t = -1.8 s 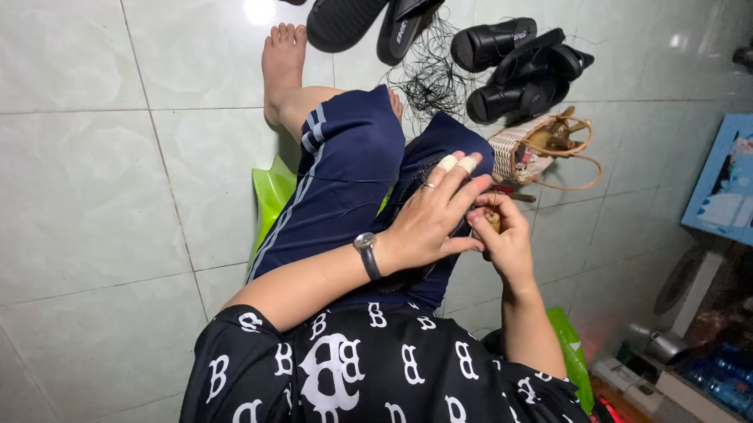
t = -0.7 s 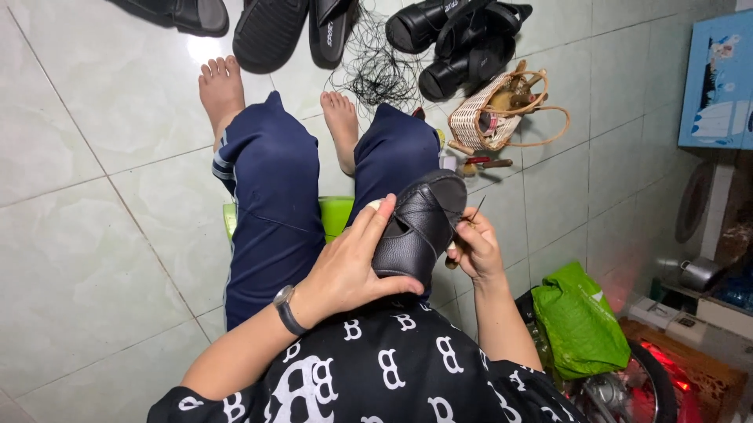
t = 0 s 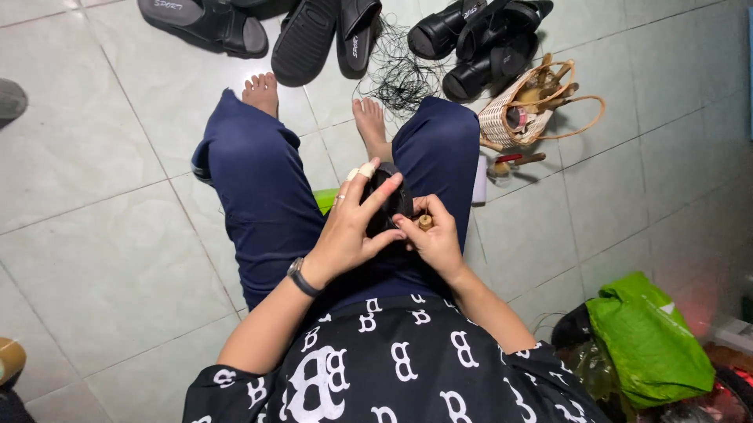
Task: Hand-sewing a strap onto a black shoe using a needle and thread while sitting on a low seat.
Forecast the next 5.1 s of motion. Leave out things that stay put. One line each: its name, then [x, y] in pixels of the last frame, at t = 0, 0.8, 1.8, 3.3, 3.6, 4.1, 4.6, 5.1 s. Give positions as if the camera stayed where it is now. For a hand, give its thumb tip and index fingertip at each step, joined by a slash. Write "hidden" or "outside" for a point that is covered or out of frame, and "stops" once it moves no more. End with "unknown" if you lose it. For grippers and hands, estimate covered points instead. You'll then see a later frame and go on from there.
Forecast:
black leather sandal: [388, 206] [402, 180] [399, 185] [402, 184] [402, 185] [395, 180] [401, 183] [409, 183]
wooden-handled sewing awl: [424, 221] [446, 206] [445, 203] [436, 198] [438, 198] [462, 197] [449, 208] [450, 207]
black sewing thread: [310, 187] [310, 187] [310, 187] [310, 187] [310, 187] [324, 187] [429, 198] [415, 201]
left hand: [404, 235]/[399, 176] [406, 220]/[403, 147] [404, 226]/[405, 159] [409, 223]/[404, 160] [412, 225]/[404, 161] [398, 204]/[386, 202] [375, 238]/[371, 199] [407, 201]/[401, 201]
right hand: [397, 218]/[409, 213] [439, 206]/[436, 189] [430, 207]/[425, 188] [434, 197]/[430, 188] [438, 197]/[432, 186] [443, 201]/[441, 196] [432, 215]/[434, 216] [431, 205]/[425, 198]

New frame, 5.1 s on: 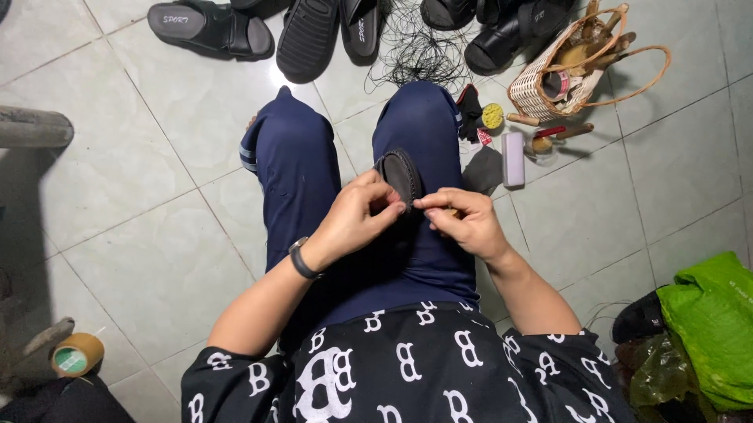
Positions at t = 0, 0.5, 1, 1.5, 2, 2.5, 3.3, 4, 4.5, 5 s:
black leather sandal: [398, 188] [387, 195] [387, 195] [390, 176] [375, 178] [387, 168] [368, 169] [393, 170] [388, 176] [377, 181]
wooden-handled sewing awl: [448, 211] [456, 180] [449, 188] [443, 197] [451, 180] [437, 184] [425, 189] [448, 189] [438, 190] [716, 117]
black sewing thread: [409, 207] [421, 194] [539, 184] [398, 198] [364, 185] [311, 176] [394, 189] [422, 197] [413, 202] [534, 128]
left hand: [401, 207]/[395, 207] [375, 196]/[374, 195] [139, 172]/[153, 138] [379, 197]/[392, 211] [334, 179]/[339, 176] [399, 192]/[394, 170] [393, 205]/[401, 207] [409, 192]/[401, 158] [383, 192]/[378, 163] [191, 127]/[192, 92]
right hand: [426, 210]/[419, 203] [433, 185]/[430, 189] unknown

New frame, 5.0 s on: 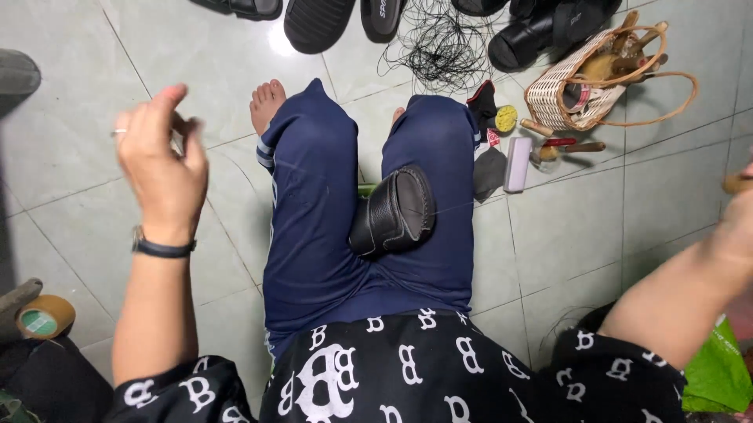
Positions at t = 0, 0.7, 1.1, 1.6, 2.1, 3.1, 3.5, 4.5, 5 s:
black leather sandal: [395, 213] [408, 219] [396, 214] [415, 210] [415, 205] [413, 204] [399, 210] [399, 210] [418, 208]
wooden-handled sewing awl: [738, 183] [450, 212] [463, 218] [441, 210] [447, 215] [467, 227] [577, 165] [461, 210] [460, 212]
black sewing thread: [565, 176] [422, 197] [323, 156] [318, 168] [406, 216] [435, 231] [492, 188] [325, 194] [315, 190]
left hand: [194, 136]/[199, 98] [418, 199]/[429, 187] [249, 141]/[219, 107] [436, 224]/[423, 189] [413, 220]/[414, 203] [412, 226]/[406, 201] [347, 162]/[350, 148] [242, 153]/[227, 117] [432, 219]/[424, 191]
right hand: [751, 139]/[727, 163] [445, 208]/[429, 191] [464, 224]/[442, 210] [455, 218]/[439, 206] [443, 227]/[436, 206] [454, 236]/[466, 230] [578, 175]/[570, 153] [465, 213]/[441, 202] [468, 221]/[444, 204]

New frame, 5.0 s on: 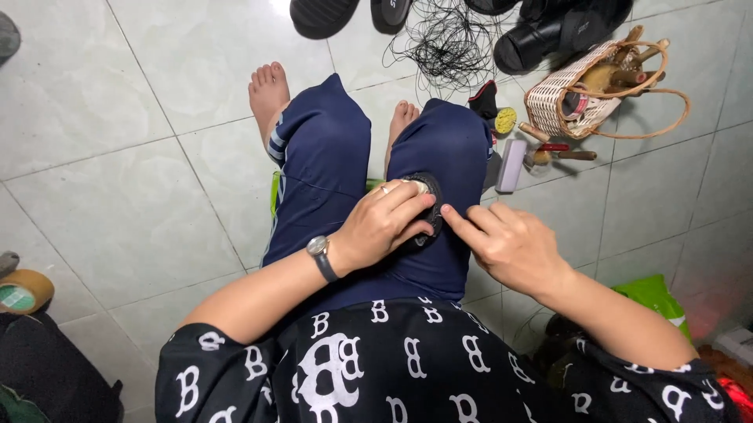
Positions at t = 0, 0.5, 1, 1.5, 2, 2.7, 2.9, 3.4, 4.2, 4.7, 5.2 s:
black leather sandal: [424, 211] [410, 199] [422, 208] [425, 210] [421, 215] [418, 214] [416, 217] [414, 215] [409, 213] [414, 202] [410, 213]
wooden-handled sewing awl: [464, 219] [453, 220] [462, 222] [478, 241] [483, 241] [505, 223] [512, 209] [494, 231] [468, 226] [466, 237] [464, 215]
black sewing thread: [324, 188] [413, 216] [418, 226] [448, 232] [447, 230] [449, 235] [427, 217] [399, 221] [405, 227] [435, 239] [406, 230]
left hand: [438, 225]/[432, 197] [415, 244]/[421, 249] [431, 235]/[429, 204] [438, 233]/[438, 194] [429, 246]/[435, 197] [421, 238]/[415, 209] [403, 211]/[387, 207] [385, 206]/[388, 194] [398, 220]/[373, 226] [425, 223]/[427, 216] [388, 213]/[388, 193]
right hand: [471, 227]/[448, 210] [457, 226]/[432, 201] [465, 229]/[443, 209] [465, 244]/[456, 232] [454, 245]/[456, 220] [479, 225]/[479, 232] [505, 203]/[502, 210] [479, 221]/[486, 214] [456, 211]/[428, 200] [447, 252]/[442, 216] [472, 218]/[443, 206]

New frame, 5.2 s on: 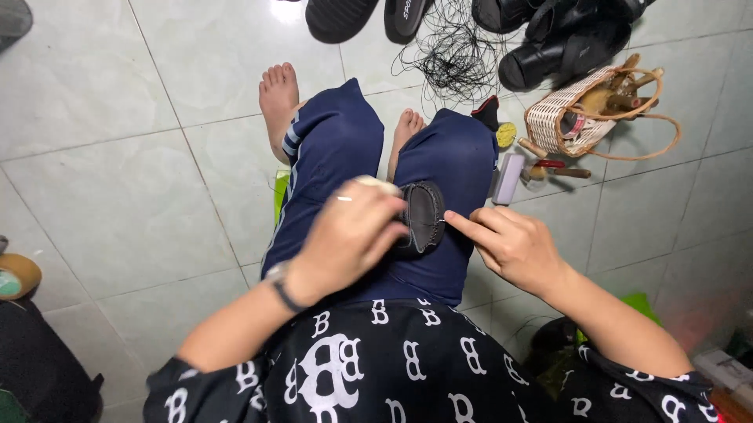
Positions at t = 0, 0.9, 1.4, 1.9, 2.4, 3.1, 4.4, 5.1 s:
black leather sandal: [418, 219] [418, 210] [428, 206] [421, 209] [424, 218] [410, 217] stops
wooden-handled sewing awl: [468, 223] [453, 225] [517, 244] [456, 243] [489, 233] [670, 250] [468, 219] [452, 223]
black sewing thread: [412, 235] [420, 229] [465, 229] [419, 238] [445, 236] [571, 222] [362, 191] [426, 228]
left hand: [397, 217]/[398, 198] [420, 230]/[428, 222] [446, 227]/[449, 205] [427, 256]/[429, 205] [424, 222]/[403, 213] [298, 161]/[293, 169] [330, 166]/[332, 140] [423, 245]/[433, 246]
right hand: [475, 227]/[448, 214] [451, 232]/[447, 218] [515, 260]/[486, 224] [437, 237]/[426, 234] [453, 250]/[461, 242] [641, 225]/[668, 220] [474, 226]/[454, 214] [456, 229]/[450, 216]

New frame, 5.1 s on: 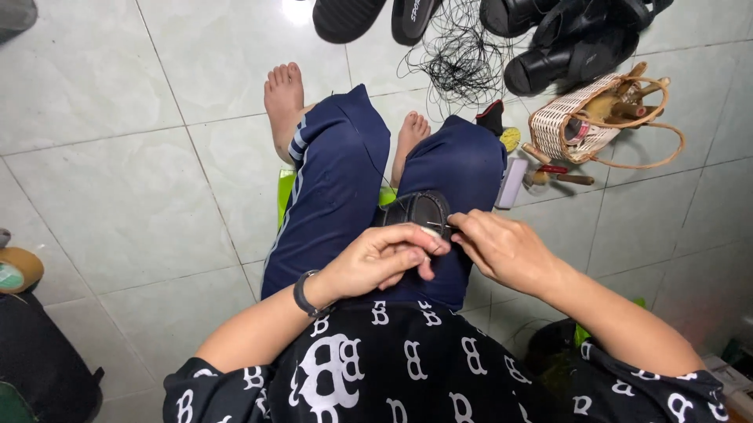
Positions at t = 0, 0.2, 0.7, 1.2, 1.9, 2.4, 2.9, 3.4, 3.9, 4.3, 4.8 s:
black leather sandal: [415, 216] [427, 222] [433, 220] [436, 214] [430, 227] [425, 209] [430, 226] stops
wooden-handled sewing awl: [454, 228] [456, 226] [533, 248] [466, 247] [480, 239] [487, 226] [471, 223] [451, 223] [456, 226] [527, 238] [491, 241]
black sewing thread: [428, 233] [419, 222] [473, 236] [426, 243] [418, 225] [445, 235] [351, 177] [351, 177] [421, 222] [476, 229] [426, 238]
left hand: [425, 251]/[435, 252] [423, 230]/[424, 209] [447, 229]/[448, 213] [441, 266]/[446, 208] [419, 232]/[406, 234] [432, 240]/[445, 222] [428, 236]/[432, 204] [446, 238]/[431, 216] [426, 228]/[422, 208] [449, 229]/[451, 210] [431, 256]/[440, 203]
right hand: [458, 234]/[452, 221] [455, 237]/[451, 221] [537, 261]/[506, 226] [448, 243]/[438, 239] [461, 235]/[455, 210] [465, 229]/[451, 210] [481, 227]/[457, 219] [467, 225]/[453, 223] [459, 236]/[450, 219] [532, 255]/[495, 223] [469, 239]/[465, 250]

